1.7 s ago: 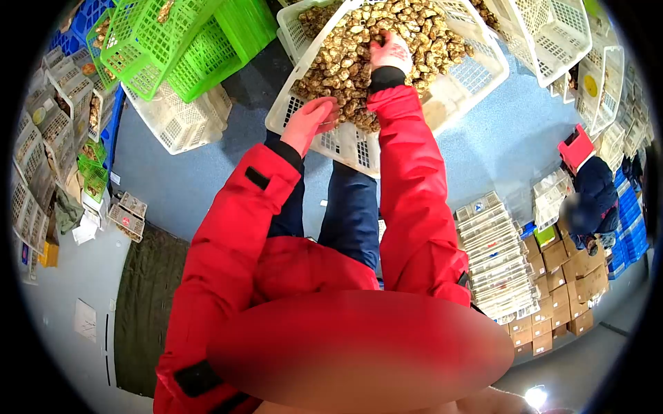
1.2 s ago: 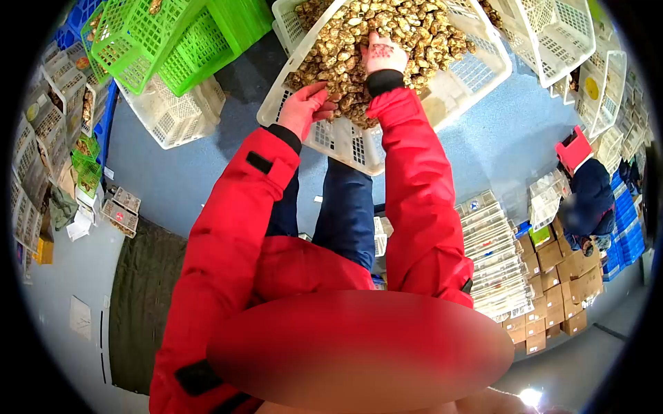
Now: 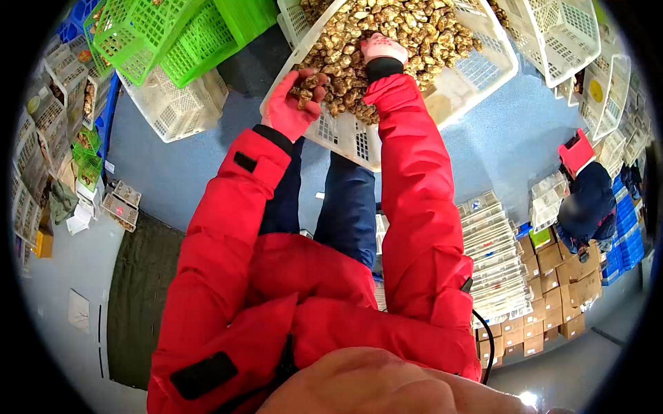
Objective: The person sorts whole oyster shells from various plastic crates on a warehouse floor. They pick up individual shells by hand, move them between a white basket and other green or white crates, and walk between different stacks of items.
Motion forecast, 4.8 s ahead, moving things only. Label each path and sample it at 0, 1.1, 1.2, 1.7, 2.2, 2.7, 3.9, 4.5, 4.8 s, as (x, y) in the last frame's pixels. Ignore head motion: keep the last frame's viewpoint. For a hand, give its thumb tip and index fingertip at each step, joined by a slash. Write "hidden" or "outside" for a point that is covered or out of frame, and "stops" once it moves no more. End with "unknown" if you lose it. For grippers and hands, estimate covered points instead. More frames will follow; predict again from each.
handful of brown mottled shells: (307, 90) (313, 104) (321, 103) (305, 105) (295, 103) (310, 98) (201, 67) hidden hidden
left hand: (291, 75)/(307, 73) (307, 81)/(323, 79) (307, 78)/(325, 77) (303, 85)/(316, 76) (288, 78)/(307, 72) (304, 77)/(323, 71) (187, 51)/(201, 42) (226, 66)/(248, 58) (292, 80)/(312, 79)
right hand: (363, 40)/(374, 43) (350, 67)/(357, 64) (336, 84)/(341, 73) (356, 50)/(364, 47) (352, 51)/(352, 46) (351, 87)/(345, 74) (424, 67)/(407, 37) (515, 43)/(497, 28) (450, 60)/(442, 52)

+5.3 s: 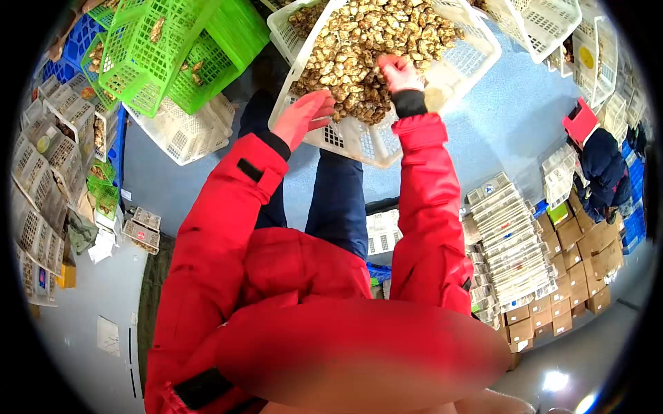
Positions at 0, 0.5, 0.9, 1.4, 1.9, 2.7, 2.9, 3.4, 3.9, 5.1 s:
handful of brown mottled shells: hidden (324, 105) (311, 108) (308, 110) (204, 79) hidden hidden hidden hidden hidden
left hand: (319, 95)/(329, 93) (323, 98)/(330, 89) (297, 89)/(315, 87) (296, 97)/(311, 95) (201, 89)/(217, 73) (289, 105)/(305, 101) (291, 107)/(307, 104) (281, 107)/(298, 106) (298, 99)/(308, 93) (284, 101)/(292, 95)
right hand: (379, 64)/(378, 63) (365, 60)/(377, 60) (346, 75)/(349, 58) (337, 99)/(342, 87) (359, 79)/(351, 79) (484, 24)/(460, 7) (454, 30)/(434, 20) (329, 67)/(341, 57) (323, 89)/(320, 83) (318, 70)/(337, 67)

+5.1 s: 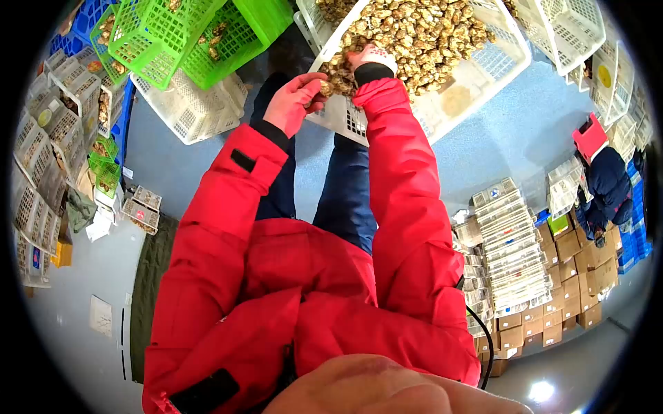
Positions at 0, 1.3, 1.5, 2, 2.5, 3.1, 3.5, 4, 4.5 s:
small pale shell: (325, 89) (363, 82) (381, 70) hidden hidden hidden hidden hidden hidden
left hand: (315, 81)/(322, 76) (352, 77)/(361, 69) (372, 69)/(379, 58) (388, 70)/(394, 64) (308, 88)/(313, 76) (276, 70)/(291, 65) (308, 78)/(318, 76) (287, 70)/(312, 69) (242, 59)/(272, 53)
right hand: (347, 54)/(365, 54) (507, 33)/(500, 23) (413, 69)/(416, 41) (515, 12)/(527, 6) outside (362, 76)/(363, 70) (399, 54)/(407, 47) (346, 84)/(346, 70) (363, 53)/(368, 52)

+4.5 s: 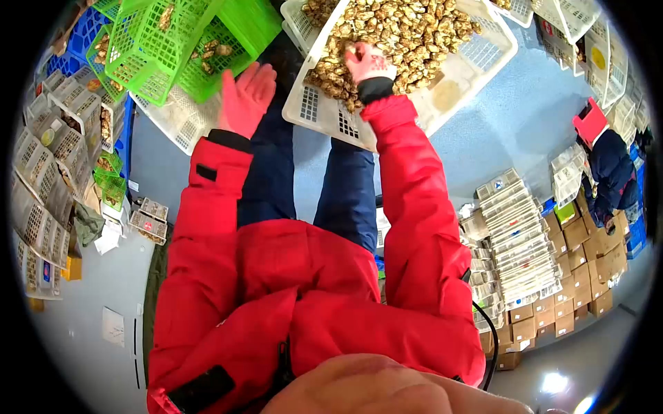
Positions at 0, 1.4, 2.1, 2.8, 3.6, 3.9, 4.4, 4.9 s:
left hand: (232, 73)/(260, 64) (291, 96)/(303, 90) (303, 109)/(314, 107) (284, 110)/(300, 111) (334, 96)/(338, 84) (341, 101)/(344, 90) (292, 96)/(306, 91) (269, 92)/(288, 75)
right hand: (349, 56)/(354, 55) (340, 47)/(350, 36) (358, 54)/(361, 46) (348, 50)/(350, 47) (357, 100)/(349, 96) (346, 114)/(342, 94) (354, 93)/(349, 81) (351, 81)/(349, 73)

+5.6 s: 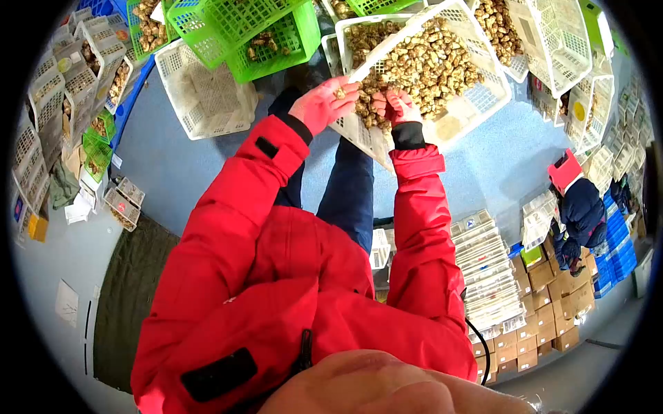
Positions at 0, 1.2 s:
small pale shell: (340, 93) (315, 82)
left hand: (331, 86)/(348, 81) (303, 72)/(319, 66)

